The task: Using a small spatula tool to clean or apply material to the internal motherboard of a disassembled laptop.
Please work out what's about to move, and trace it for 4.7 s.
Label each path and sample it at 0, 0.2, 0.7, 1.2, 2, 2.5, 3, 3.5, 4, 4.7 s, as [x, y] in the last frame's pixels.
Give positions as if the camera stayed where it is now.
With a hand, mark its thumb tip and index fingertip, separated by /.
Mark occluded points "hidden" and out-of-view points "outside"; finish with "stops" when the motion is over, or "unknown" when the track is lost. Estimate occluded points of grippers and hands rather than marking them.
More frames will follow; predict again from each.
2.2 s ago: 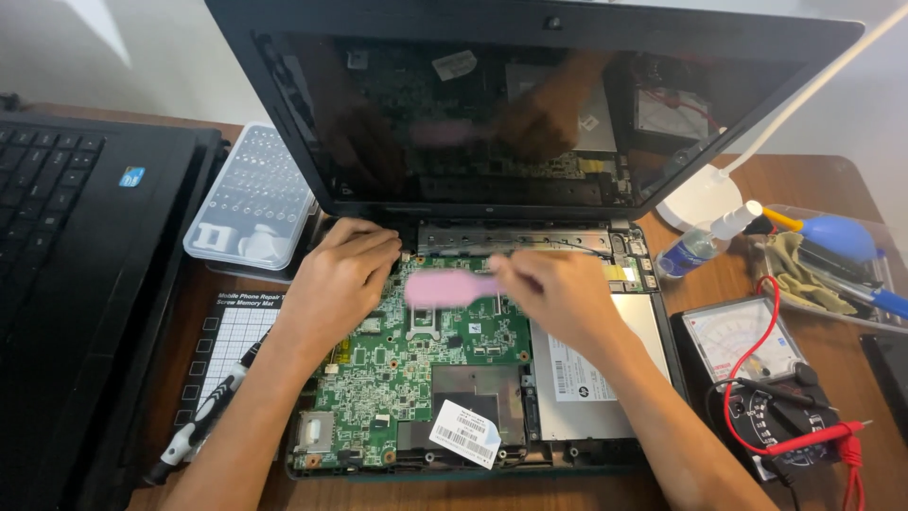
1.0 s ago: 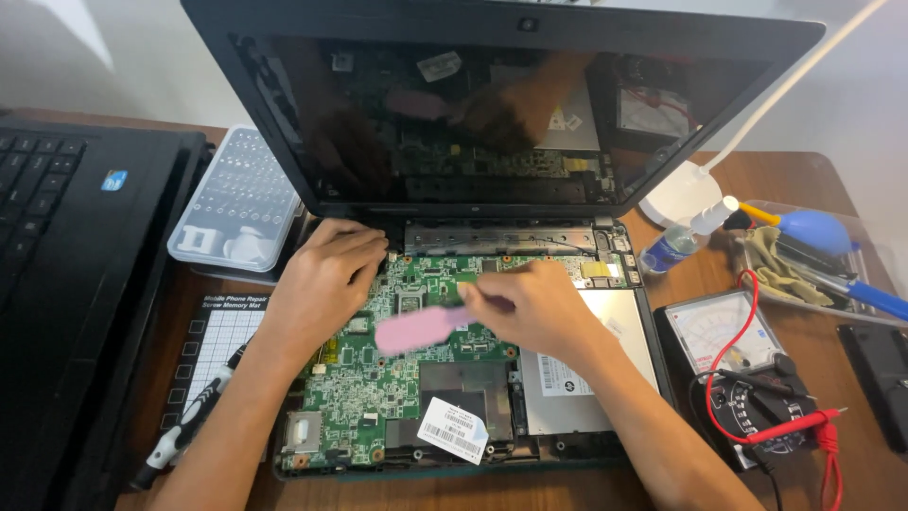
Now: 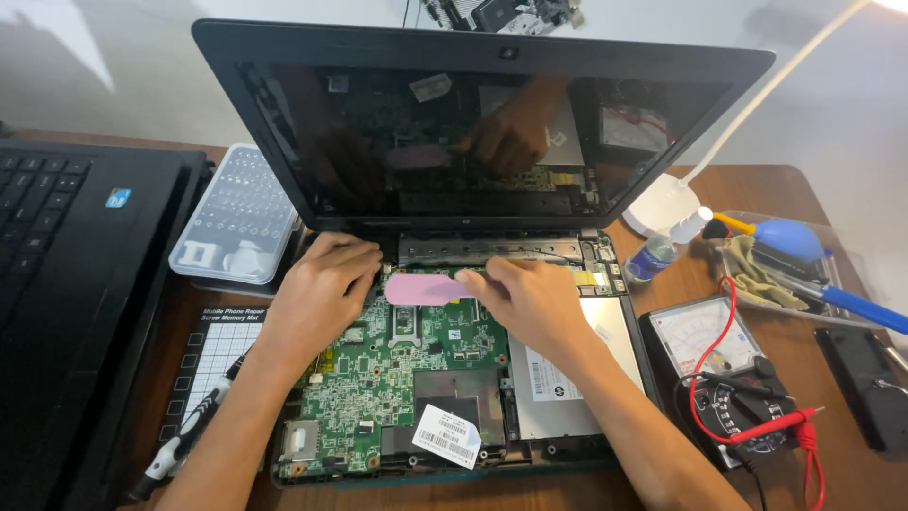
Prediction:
pink brush with purple handle: [444, 290] [433, 316] [442, 294] [445, 294] [446, 304] [452, 291] [444, 299] [446, 307] [446, 299] [445, 299]
right hand: [462, 281]/[502, 299] [443, 324]/[487, 318] [446, 312]/[484, 316] [447, 310]/[474, 313] [443, 320]/[492, 318] [445, 314]/[497, 311] [441, 319]/[485, 318] [439, 326]/[485, 319] [443, 317]/[492, 313] [439, 317]/[486, 316]

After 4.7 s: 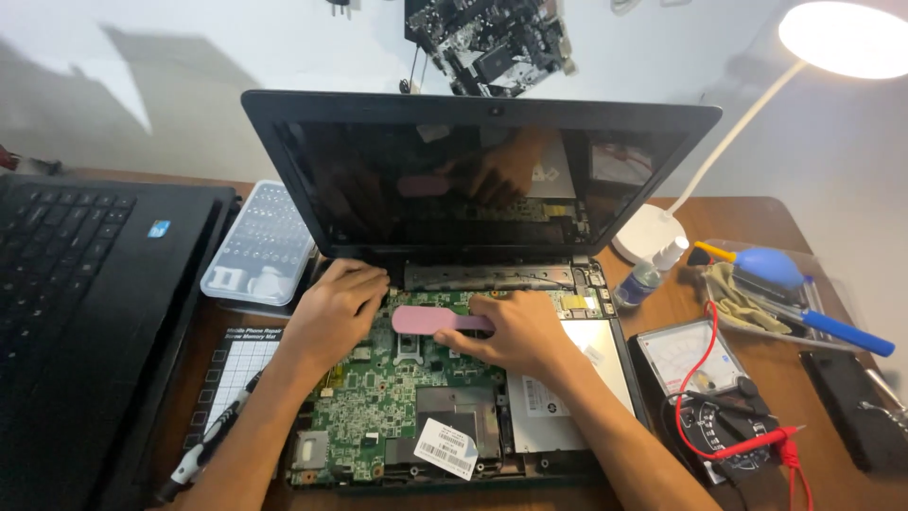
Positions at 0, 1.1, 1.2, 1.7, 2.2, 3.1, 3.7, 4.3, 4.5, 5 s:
pink brush with purple handle: [445, 321] [446, 321] [446, 323] [445, 323] [445, 327] [452, 338] [457, 335] stops
left hand: [386, 288]/[390, 287] [385, 290]/[390, 287] [384, 289]/[386, 295] [382, 285]/[388, 285] [382, 289]/[388, 285] [374, 303]/[388, 291] [377, 320]/[385, 302] [378, 323]/[383, 309] [379, 316]/[382, 307] [392, 307]/[389, 299]
right hand: [440, 337]/[484, 337] [440, 339]/[484, 336] [440, 341]/[486, 337] [439, 339]/[483, 334] [441, 350]/[480, 340] [451, 362]/[487, 347] [454, 362]/[488, 348] [454, 364]/[491, 345] [454, 362]/[492, 347] [458, 343]/[506, 349]

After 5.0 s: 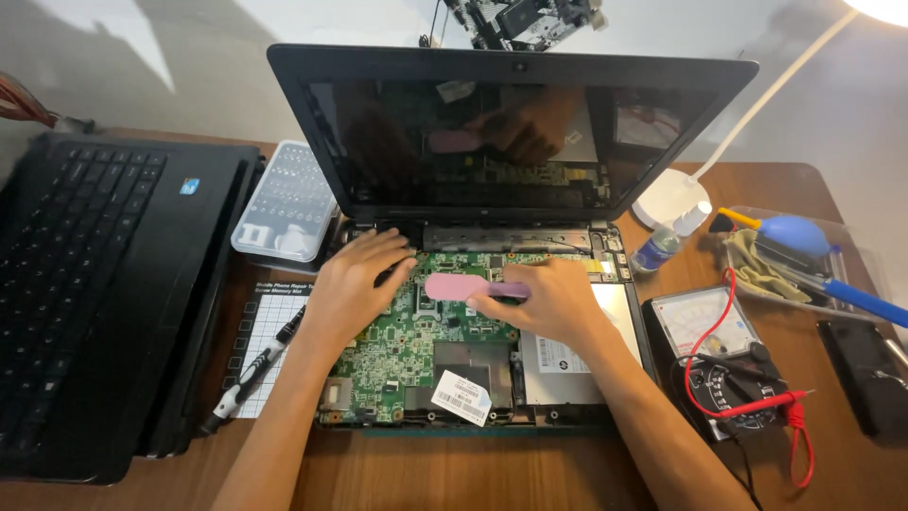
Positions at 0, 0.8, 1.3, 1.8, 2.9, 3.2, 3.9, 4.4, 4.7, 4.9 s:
right hand: [476, 298]/[522, 305] [473, 298]/[519, 298] [471, 298]/[515, 299] [471, 302]/[512, 301] [470, 308]/[509, 307] [473, 306]/[513, 306] [473, 310]/[510, 308] [466, 315]/[515, 315] [479, 287]/[516, 303] [479, 274]/[514, 294]

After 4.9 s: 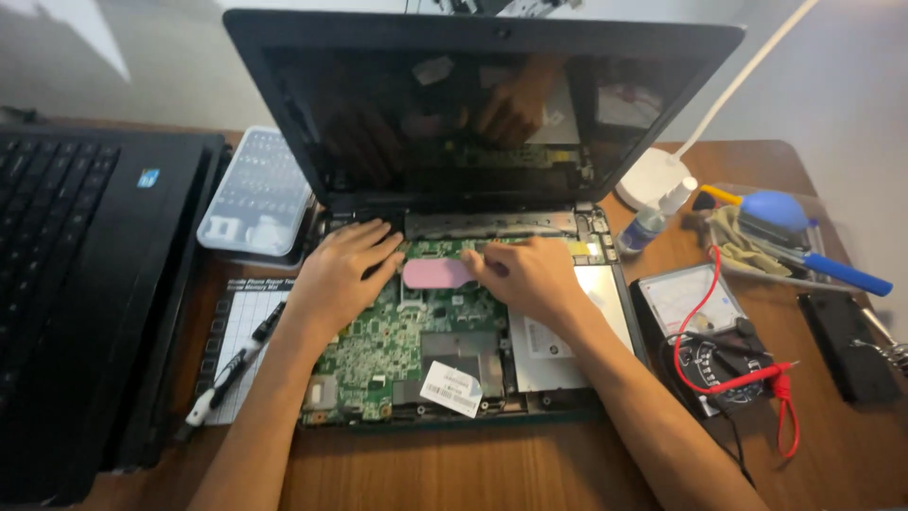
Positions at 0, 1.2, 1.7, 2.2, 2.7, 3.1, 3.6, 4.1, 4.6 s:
pink brush with purple handle: [455, 273] [456, 277] [466, 266] [464, 272] [453, 273] [456, 282] [468, 291] [480, 256] [471, 286]
right hand: [466, 260]/[503, 280] [468, 262]/[500, 287] [474, 247]/[515, 276] [473, 254]/[511, 278] [460, 261]/[492, 272] [462, 266]/[494, 281] [470, 271]/[501, 286] [480, 242]/[513, 260] [474, 270]/[504, 278]

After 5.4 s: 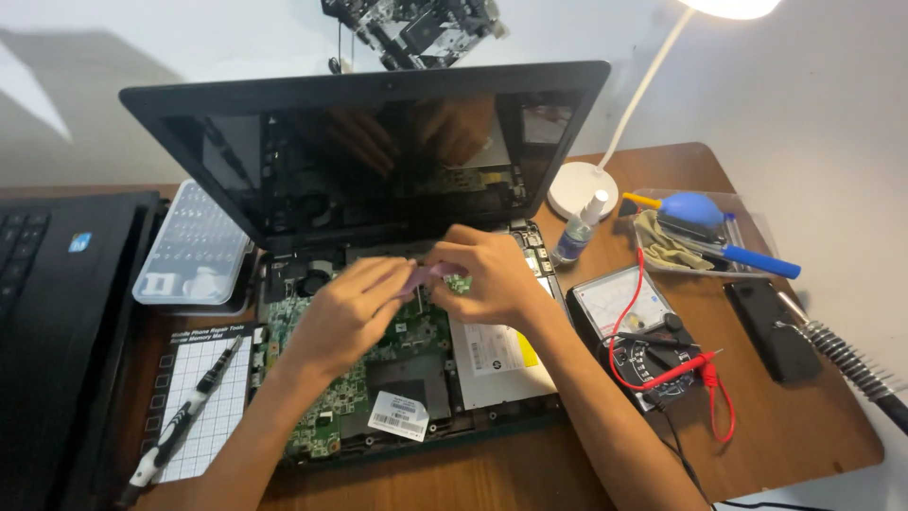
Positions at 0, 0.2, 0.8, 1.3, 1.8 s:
pink brush with purple handle: [426, 274] [427, 254] [595, 259] [719, 246] [713, 250]
left hand: [402, 297]/[413, 270] [412, 277]/[422, 244] [550, 284]/[567, 260] [667, 245]/[683, 234] [674, 260]/[688, 251]
right hand: [429, 289]/[430, 276] [438, 257]/[426, 250] [616, 256]/[600, 243] [738, 247]/[726, 237] [725, 249]/[713, 238]

